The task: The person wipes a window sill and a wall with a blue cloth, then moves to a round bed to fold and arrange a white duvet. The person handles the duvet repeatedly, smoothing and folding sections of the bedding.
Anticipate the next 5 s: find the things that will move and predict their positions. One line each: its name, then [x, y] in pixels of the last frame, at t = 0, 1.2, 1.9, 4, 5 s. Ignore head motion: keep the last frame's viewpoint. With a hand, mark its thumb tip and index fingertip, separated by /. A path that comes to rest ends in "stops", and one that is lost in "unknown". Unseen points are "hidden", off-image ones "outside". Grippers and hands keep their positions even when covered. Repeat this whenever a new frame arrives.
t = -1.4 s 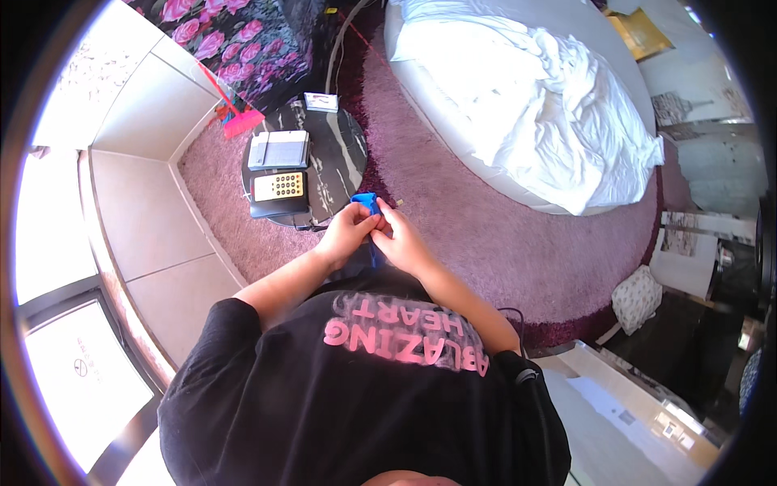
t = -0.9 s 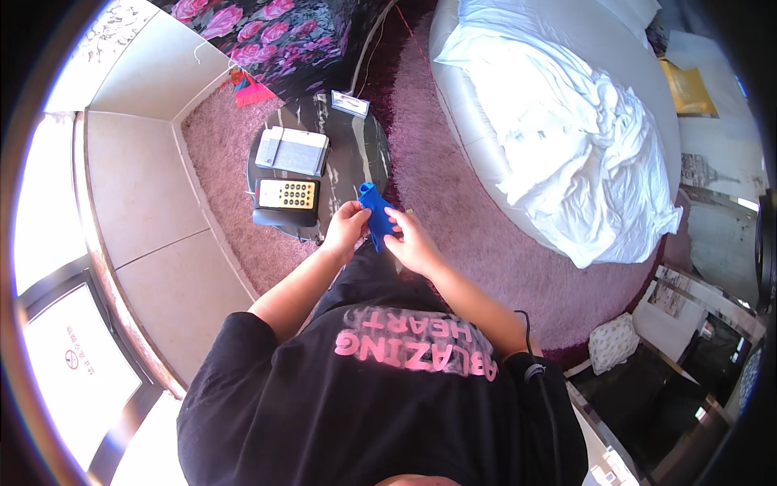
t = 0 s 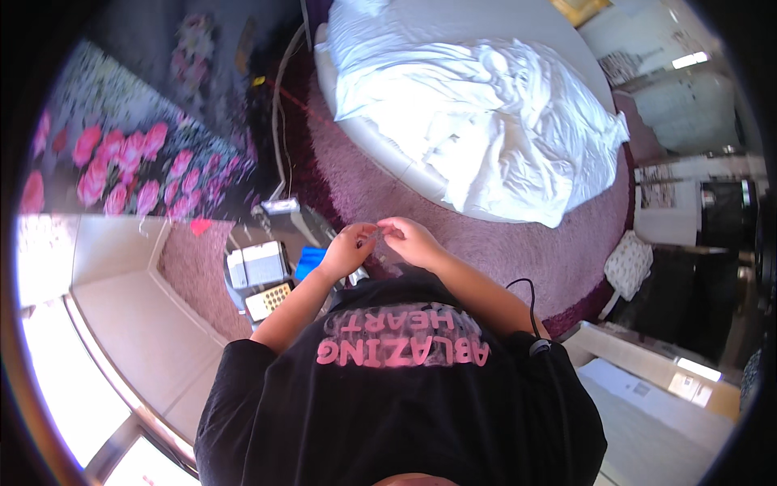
left hand: [373, 242]/[372, 230] [420, 128]/[424, 123] [468, 104]/[472, 110] [459, 59]/[467, 67] [470, 70]/[473, 86]
right hand: [385, 238]/[380, 226] [488, 142]/[481, 139] [488, 115]/[476, 117] [519, 97]/[511, 97] [529, 110]/[517, 99]

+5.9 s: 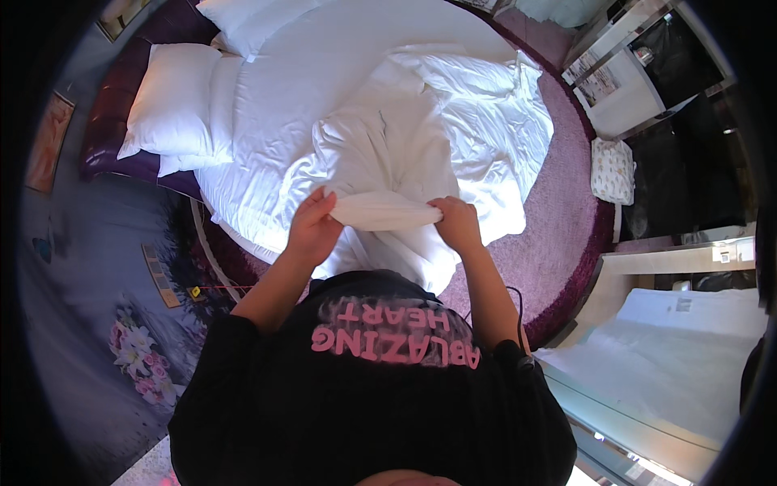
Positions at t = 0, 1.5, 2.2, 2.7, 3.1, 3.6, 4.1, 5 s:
white duvet: [401, 164] [457, 174] [447, 178] [409, 181] [400, 193] [416, 189] [472, 182] [484, 168]
left hand: [334, 194]/[339, 190] [363, 203]/[373, 193] [434, 264]/[438, 232] [394, 246]/[399, 230] [420, 305]/[428, 298] [366, 228]/[378, 239] [535, 259]/[523, 255] [452, 111]/[467, 109]
right hand: [439, 213]/[434, 206] [504, 208]/[515, 192] [428, 260]/[415, 242] [449, 243]/[449, 220] [416, 259]/[403, 242] [464, 283]/[452, 274] [504, 260]/[482, 237] [514, 236]/[504, 215]

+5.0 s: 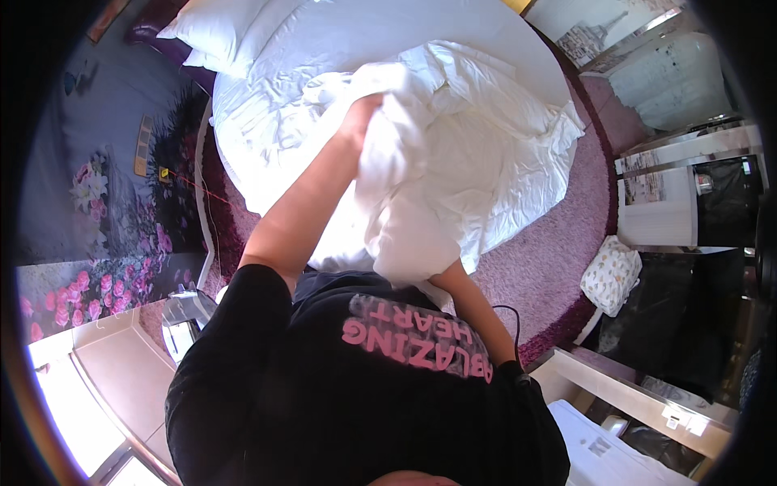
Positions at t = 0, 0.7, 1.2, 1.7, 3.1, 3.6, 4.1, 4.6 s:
white duvet: [401, 164] [376, 159] [347, 144] [347, 156] [333, 126] [333, 120] [379, 142] [461, 186]
left hand: [389, 90]/[413, 95] [246, 174]/[250, 173] [326, 218]/[333, 193] [230, 176]/[257, 157] [247, 107]/[248, 116] [291, 172]/[298, 139] [396, 258]/[408, 251] [436, 254]/[436, 237]
right hand: [407, 256]/[408, 228] [379, 241]/[376, 231] [284, 226]/[278, 216] [381, 217]/[390, 239] [326, 204]/[335, 197] [372, 154]/[368, 152] [415, 183]/[409, 182] [517, 229]/[514, 217]

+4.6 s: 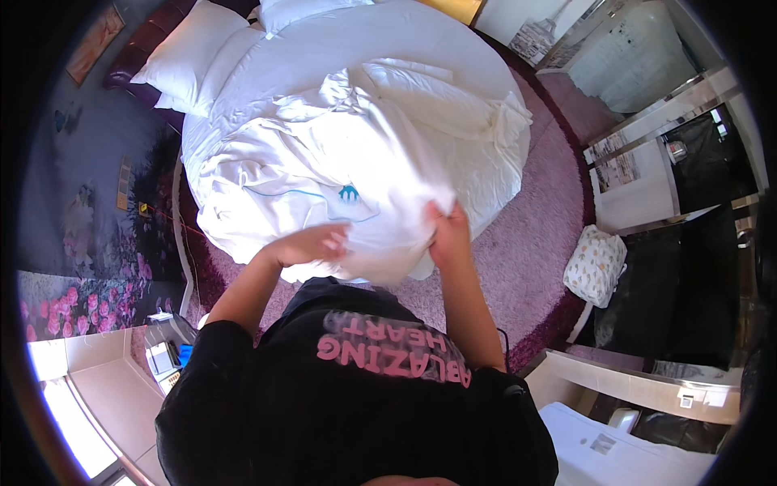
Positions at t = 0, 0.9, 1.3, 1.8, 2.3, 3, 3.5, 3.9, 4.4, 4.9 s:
white duvet: [358, 176] [369, 160] [433, 157] [481, 169] [496, 207] [566, 179] [553, 162] [524, 153] [564, 129] [570, 114]
left hand: [341, 243]/[348, 230] [393, 236]/[412, 231] [433, 213]/[414, 188] [521, 239]/[515, 228] [505, 289]/[494, 279] [547, 192]/[535, 182] [618, 205]/[616, 204] [559, 186]/[547, 169] [574, 157]/[564, 150] [613, 154]/[610, 144]
right hand: [424, 209]/[421, 198] [430, 168]/[419, 161] [497, 146]/[488, 132] [490, 167]/[474, 173] [557, 166]/[540, 162] [624, 232]/[620, 231] [558, 170]/[549, 179] [563, 138]/[559, 137] [623, 143]/[623, 142] [571, 134]/[564, 144]

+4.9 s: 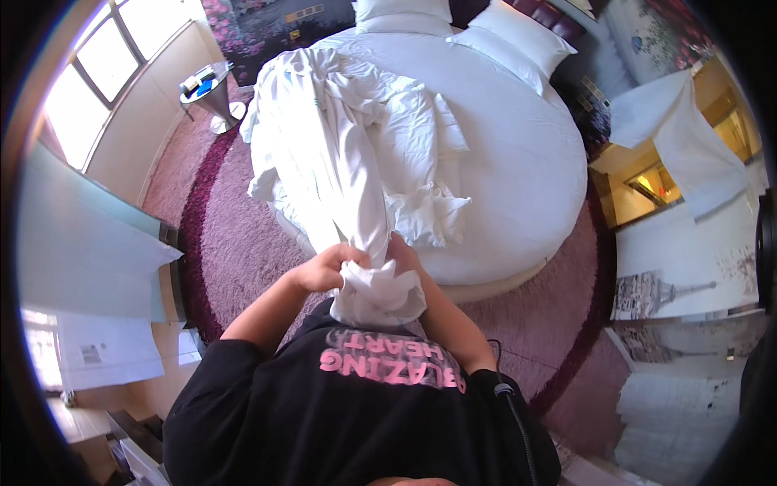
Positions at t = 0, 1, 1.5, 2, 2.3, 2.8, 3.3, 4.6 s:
white duvet: [346, 152] [356, 144] [426, 155] [441, 152] [500, 161] [495, 156] [567, 142] [572, 140]
left hand: [350, 289]/[365, 276] [406, 259]/[413, 246] [518, 213]/[515, 215] [493, 236]/[497, 234] [500, 227]/[499, 216] [530, 224]/[529, 217] [585, 197]/[594, 187] [598, 208]/[597, 208]
right hand: [388, 236]/[371, 238] [426, 275]/[425, 273] [456, 245]/[439, 251] [474, 212]/[464, 211] [596, 169]/[586, 156] [572, 195]/[565, 188] [619, 154]/[615, 148] [598, 155]/[602, 141]

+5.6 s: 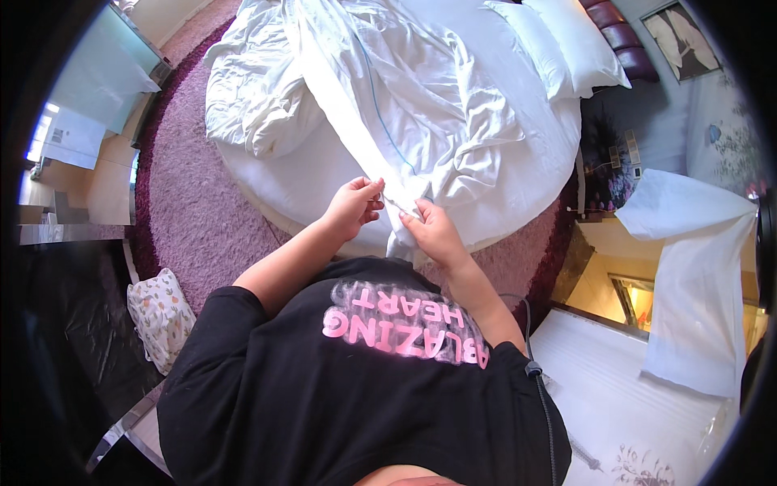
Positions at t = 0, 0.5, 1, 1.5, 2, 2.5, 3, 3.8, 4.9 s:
white duvet: [358, 103] [361, 105] [358, 105] [357, 107] [355, 112] [350, 112] [357, 97] [382, 99] [385, 88]
left hand: [382, 180]/[376, 189] [375, 167]/[374, 177] [380, 190]/[382, 192] [380, 197]/[384, 201] [322, 175]/[343, 166] [202, 157]/[216, 142] [361, 205]/[367, 189] [405, 207]/[417, 207] [393, 208]/[405, 192]
right hand: [401, 215]/[397, 209] [398, 205]/[393, 212] [396, 214]/[391, 221] [384, 210]/[386, 220] [454, 175]/[435, 171] [490, 178]/[486, 179] [365, 202]/[363, 200] [413, 211]/[407, 204] [406, 203]/[406, 191]

